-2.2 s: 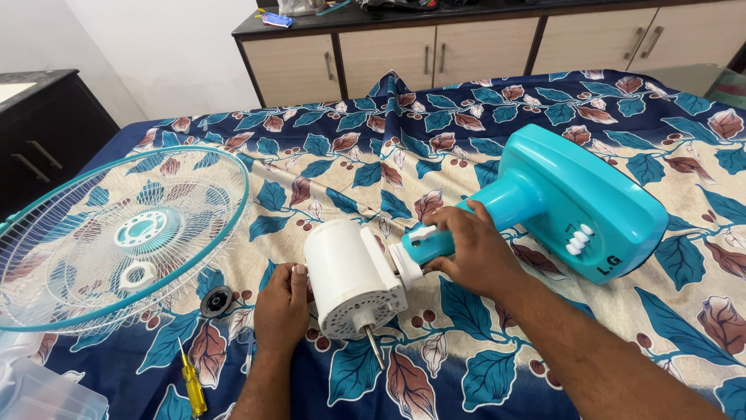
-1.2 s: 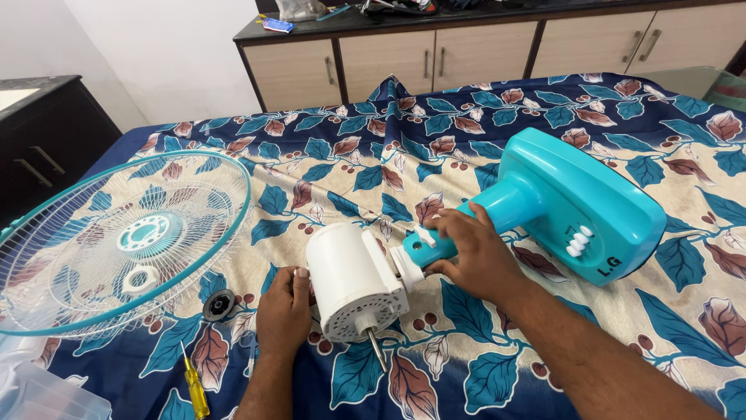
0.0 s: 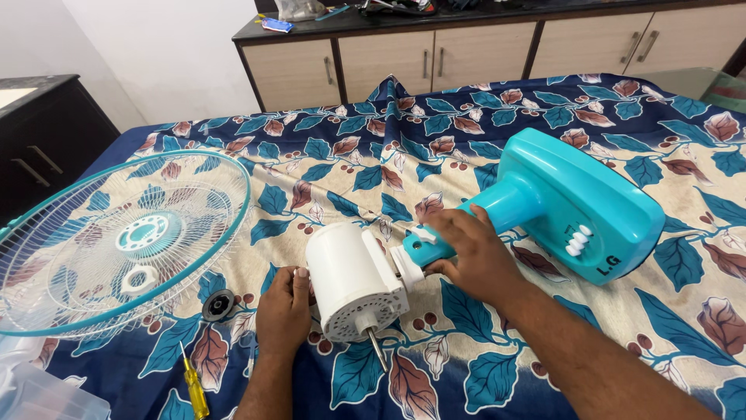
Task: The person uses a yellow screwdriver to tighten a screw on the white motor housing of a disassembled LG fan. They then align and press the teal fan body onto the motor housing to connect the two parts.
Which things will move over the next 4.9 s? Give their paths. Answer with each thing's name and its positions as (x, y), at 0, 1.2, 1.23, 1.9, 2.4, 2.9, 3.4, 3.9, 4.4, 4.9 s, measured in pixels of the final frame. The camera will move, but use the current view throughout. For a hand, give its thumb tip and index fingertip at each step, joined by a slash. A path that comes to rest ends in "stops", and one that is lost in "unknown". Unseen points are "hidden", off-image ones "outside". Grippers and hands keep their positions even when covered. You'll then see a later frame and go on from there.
left hand: (302, 269)/(306, 279) (301, 268)/(305, 278) (301, 269)/(305, 278) (300, 269)/(304, 278) (300, 270)/(304, 278) (288, 275)/(291, 265) (381, 356)/(318, 304) (378, 361)/(335, 309) (379, 357)/(335, 304) (378, 356)/(335, 303)
right hand: (429, 275)/(433, 224) (424, 274)/(436, 236) (424, 274)/(436, 235) (421, 251)/(417, 239) (420, 244)/(412, 226) (437, 217)/(435, 209) (439, 279)/(438, 236) (439, 279)/(431, 229) (424, 272)/(436, 238) (431, 277)/(451, 240)

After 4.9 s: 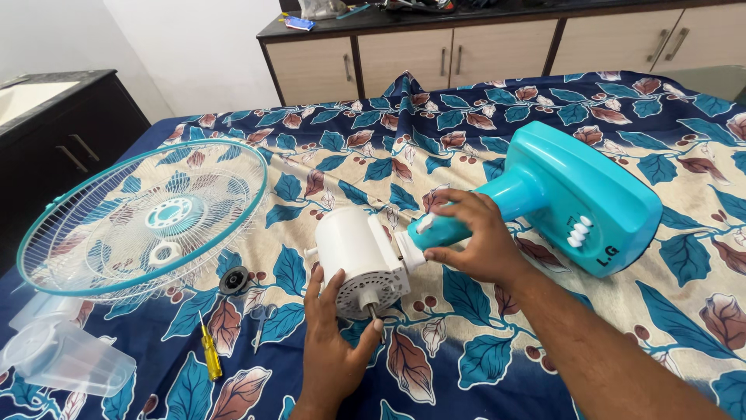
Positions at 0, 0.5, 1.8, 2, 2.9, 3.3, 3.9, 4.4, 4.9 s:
right hand: (430, 256)/(451, 222) (433, 253)/(470, 244) (431, 247)/(450, 232) (437, 223)/(442, 188) (409, 255)/(420, 209) (419, 259)/(439, 225) (429, 271)/(430, 237) (422, 278)/(427, 237) (435, 250)/(442, 235)

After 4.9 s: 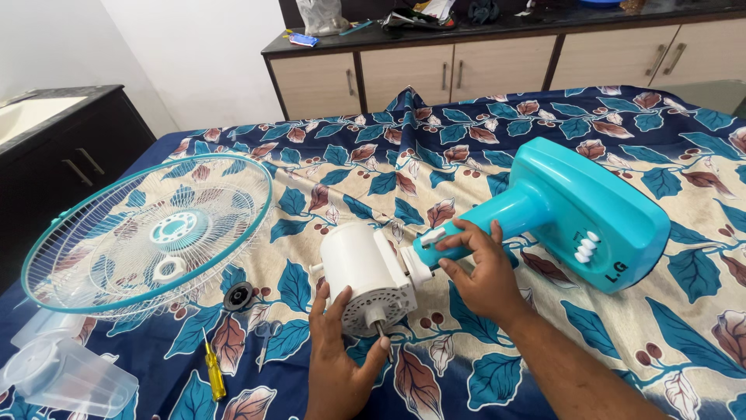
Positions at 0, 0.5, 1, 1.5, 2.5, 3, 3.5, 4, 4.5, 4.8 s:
left hand: (384, 341)/(345, 289) (385, 343)/(345, 291) (385, 342)/(345, 291) (385, 342)/(346, 291) (383, 340)/(344, 289) (383, 341)/(343, 291) (382, 341)/(344, 290) (363, 330)/(324, 288) (321, 343)/(312, 314) (241, 359)/(223, 345)
right hand: (441, 263)/(448, 249) (438, 250)/(445, 219) (437, 244)/(432, 237) (455, 227)/(448, 220) (470, 256)/(468, 227) (465, 250)/(469, 240) (448, 266)/(453, 262) (428, 296)/(436, 295) (419, 320)/(431, 301) (412, 338)/(427, 301)

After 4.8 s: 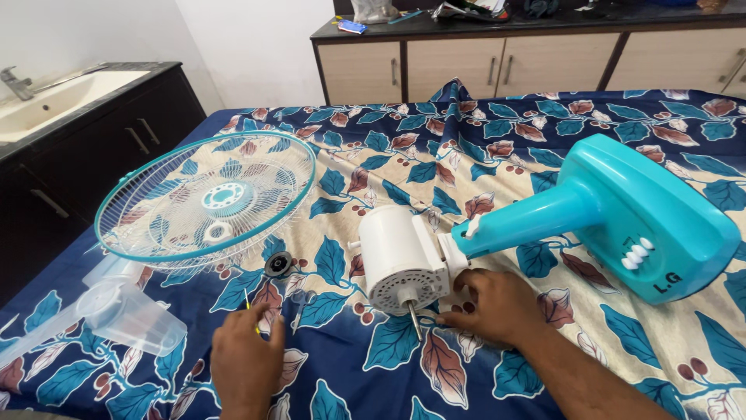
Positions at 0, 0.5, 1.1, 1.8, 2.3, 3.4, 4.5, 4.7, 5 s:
teal fan body with white motor: (554, 212) (554, 212) (554, 212) (554, 212) (554, 212) (536, 189) (544, 209) stops
yellow screwdriver: (253, 322) (258, 304) (388, 323) (263, 311) (270, 301) (267, 301) (264, 290) (264, 301) (263, 316)
left hand: (280, 321)/(264, 306) (260, 314)/(246, 292) (388, 341)/(382, 313) (276, 303)/(268, 292) (300, 318)/(293, 319) (298, 318)/(293, 320) (264, 303)/(258, 303) (264, 281)/(259, 278) (365, 295)/(342, 277)
right hand: (441, 323)/(459, 291) (449, 310)/(467, 296) (438, 336)/(450, 313) (445, 311)/(457, 309) (451, 302)/(462, 300) (407, 257)/(403, 246) (428, 299)/(426, 252) (427, 297)/(424, 251) (437, 305)/(431, 254)

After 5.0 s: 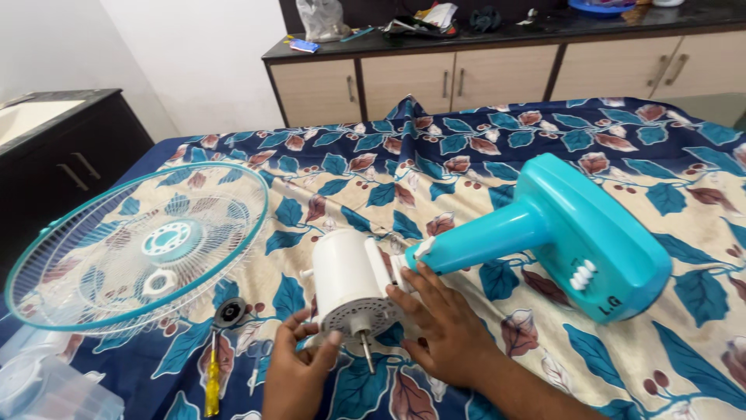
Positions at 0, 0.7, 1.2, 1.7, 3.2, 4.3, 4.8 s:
teal fan body with white motor: (505, 231) (507, 234) (502, 230) (479, 221) (549, 225) (556, 224) (558, 222)
white wing screw: (424, 247) (424, 247) (424, 247) (424, 247) (424, 247) (479, 230) (473, 229)
left hand: (331, 335)/(305, 317) (339, 344)/(344, 341) (352, 319)/(368, 334) (327, 254)/(336, 267) (397, 304)/(409, 319) (404, 311)/(417, 311) (405, 311)/(417, 310)
right hand: (406, 341)/(394, 288) (589, 280)/(604, 261) (576, 292)/(587, 275) (514, 353)/(562, 286) (637, 269)/(706, 265) (469, 238)/(473, 222) (472, 231)/(480, 204)

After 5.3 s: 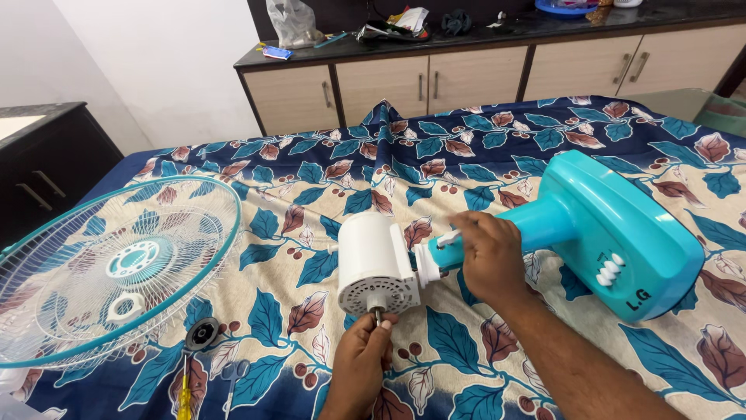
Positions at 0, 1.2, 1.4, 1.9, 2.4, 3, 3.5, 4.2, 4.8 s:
white wing screw: (448, 238) (449, 233) (455, 232) (450, 233) (456, 232) (450, 236) (449, 235) (407, 275) hidden
left hand: (385, 323)/(396, 322) (387, 325)/(397, 322) (387, 325)/(397, 323) (388, 324)/(398, 322) (388, 326)/(396, 323) (385, 326)/(395, 327) (385, 325)/(395, 325) (386, 324)/(394, 333) (426, 292)/(448, 300)
right hand: (462, 236)/(449, 219) (437, 247)/(460, 225) (459, 237)/(460, 222) (441, 243)/(461, 224) (460, 230)/(468, 215) (442, 241)/(452, 232) (446, 237)/(447, 231) (413, 281)/(404, 276) (508, 227)/(497, 239)

